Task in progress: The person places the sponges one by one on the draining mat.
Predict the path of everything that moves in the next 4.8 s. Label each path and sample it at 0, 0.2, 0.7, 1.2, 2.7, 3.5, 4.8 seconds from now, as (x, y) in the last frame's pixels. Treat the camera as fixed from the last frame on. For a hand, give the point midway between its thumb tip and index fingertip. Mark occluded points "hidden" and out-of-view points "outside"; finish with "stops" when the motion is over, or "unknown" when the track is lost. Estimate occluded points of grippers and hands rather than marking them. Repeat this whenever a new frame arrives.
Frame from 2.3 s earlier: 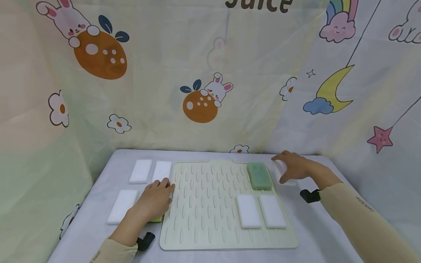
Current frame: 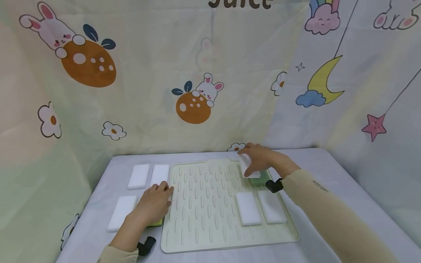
white sponge: (249, 166) (247, 166) (241, 168) (238, 172) stops
right hand: (242, 165) (240, 165) (234, 167) (231, 171) (231, 174) (236, 170) (256, 168)

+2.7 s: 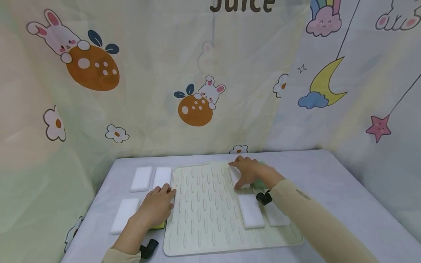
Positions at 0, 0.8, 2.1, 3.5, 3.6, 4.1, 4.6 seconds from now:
right hand: (233, 176) (238, 172) (258, 170) (277, 174) (277, 176) (276, 181) (275, 182)

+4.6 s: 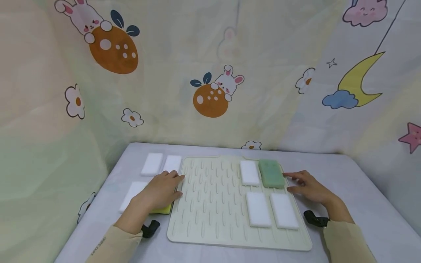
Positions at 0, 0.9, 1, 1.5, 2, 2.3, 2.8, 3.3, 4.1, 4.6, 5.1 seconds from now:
yellow sponge: (164, 207) (163, 198) (163, 198) (164, 193) (183, 175) (191, 169) (195, 168) stops
left hand: (183, 187) (173, 200) (173, 200) (175, 195) (194, 177) (201, 171) (205, 169) (206, 171) (206, 170) (206, 169) (200, 166)

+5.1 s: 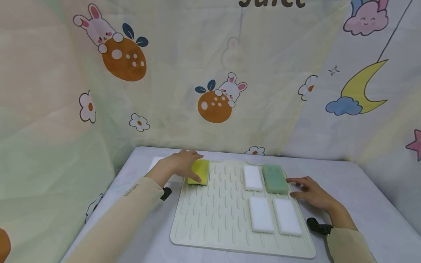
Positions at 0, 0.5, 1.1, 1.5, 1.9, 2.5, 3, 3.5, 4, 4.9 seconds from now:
white sponge: (176, 168) (176, 168) (176, 168) (176, 168) (176, 168) (179, 169) (179, 169) (180, 167) (186, 165) (202, 167)
left hand: (203, 170) (192, 168) (184, 170) (184, 172) (185, 173) (185, 173) (185, 173) (186, 170) (192, 165) (210, 167)

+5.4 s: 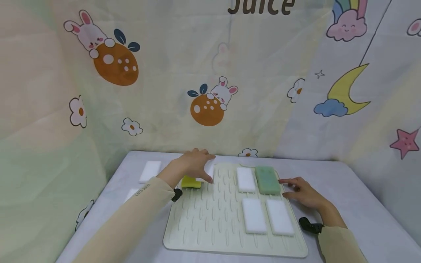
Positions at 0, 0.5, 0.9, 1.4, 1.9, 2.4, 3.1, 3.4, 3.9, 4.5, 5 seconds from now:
white sponge: (205, 170) (214, 174) stops
left hand: (215, 171) (224, 175) (225, 177) (224, 178) (224, 179) (224, 179) (225, 178) (226, 180) (222, 181) (206, 182) (190, 184)

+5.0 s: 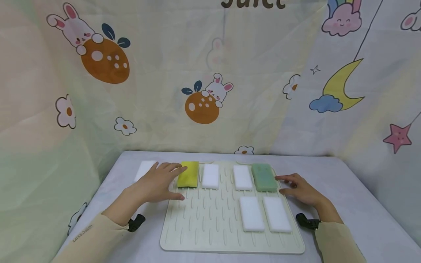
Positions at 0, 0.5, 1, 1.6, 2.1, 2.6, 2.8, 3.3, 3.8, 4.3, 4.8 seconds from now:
left hand: (185, 184) (170, 192) (158, 198) (147, 201) (138, 207) stops

